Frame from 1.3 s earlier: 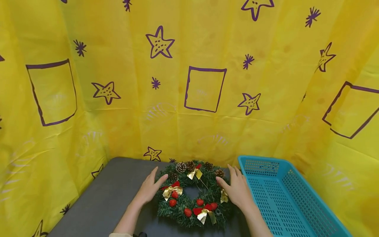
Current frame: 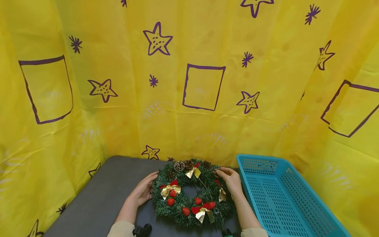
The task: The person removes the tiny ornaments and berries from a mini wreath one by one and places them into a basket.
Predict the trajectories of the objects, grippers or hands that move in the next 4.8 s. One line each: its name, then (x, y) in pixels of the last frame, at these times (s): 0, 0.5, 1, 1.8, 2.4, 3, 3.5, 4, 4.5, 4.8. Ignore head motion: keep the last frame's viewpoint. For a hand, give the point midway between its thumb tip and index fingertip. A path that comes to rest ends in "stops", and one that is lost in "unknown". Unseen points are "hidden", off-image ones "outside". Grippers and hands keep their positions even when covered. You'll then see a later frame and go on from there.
small brown pine cone: (217, 174) (218, 172) (219, 170) (220, 161) (224, 155) (235, 149) (249, 149) (260, 153) (261, 159) (261, 161)
right hand: (217, 171) (217, 173) (217, 171) (220, 161) (224, 154) (236, 149) (250, 148) (261, 152) (262, 160) (262, 162)

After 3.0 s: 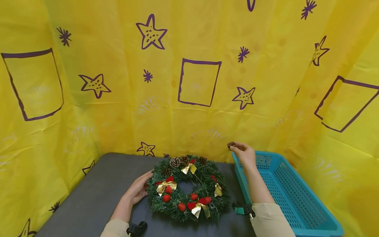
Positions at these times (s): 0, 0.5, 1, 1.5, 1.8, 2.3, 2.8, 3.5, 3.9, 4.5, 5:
small brown pine cone: (231, 145) (245, 145) (255, 149) (256, 155) (256, 157) (257, 162) (247, 174) stops
right hand: (232, 145) (246, 144) (257, 148) (257, 155) (257, 158) (257, 164) (258, 164) (259, 162) (257, 159) (254, 149) (240, 141)

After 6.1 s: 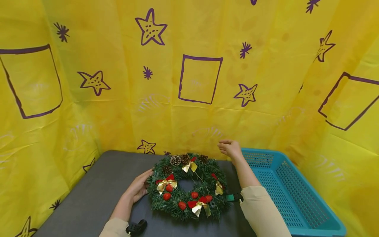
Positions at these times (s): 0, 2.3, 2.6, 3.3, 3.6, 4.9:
small dark brown pine cone: (204, 159) (202, 159) (202, 157) (203, 155) (203, 150) (214, 143)
right hand: (217, 143) (203, 159) (202, 158) (204, 154) (204, 150) (215, 143)

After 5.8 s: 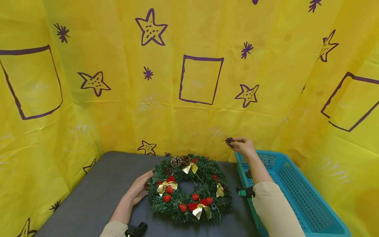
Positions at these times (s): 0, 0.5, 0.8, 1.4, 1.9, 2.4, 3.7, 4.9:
small dark brown pine cone: (230, 142) (241, 144) (248, 146) (257, 154) (262, 161) (262, 165) (258, 171) (258, 171)
right hand: (231, 141) (243, 144) (249, 146) (259, 154) (265, 161) (266, 165) (263, 155) (241, 141)

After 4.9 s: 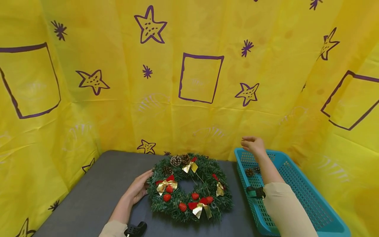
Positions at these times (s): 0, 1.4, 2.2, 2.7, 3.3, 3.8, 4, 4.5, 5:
small brown pine cone: (185, 159) (185, 159) (185, 159) (185, 159) (186, 158) (187, 155) (187, 154) (190, 151) (200, 145)
right hand: (241, 140) (194, 148) (184, 156) (184, 159) (185, 158) (185, 155) (186, 154) (189, 150) unknown

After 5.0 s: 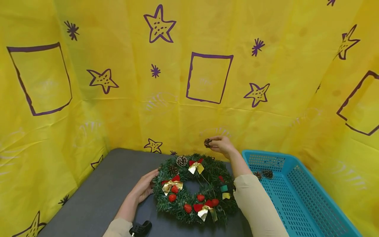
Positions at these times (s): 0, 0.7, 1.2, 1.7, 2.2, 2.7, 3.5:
small brown pine cone: (207, 146) (222, 138) (236, 139) (249, 143) (257, 150) (266, 156) (277, 163)

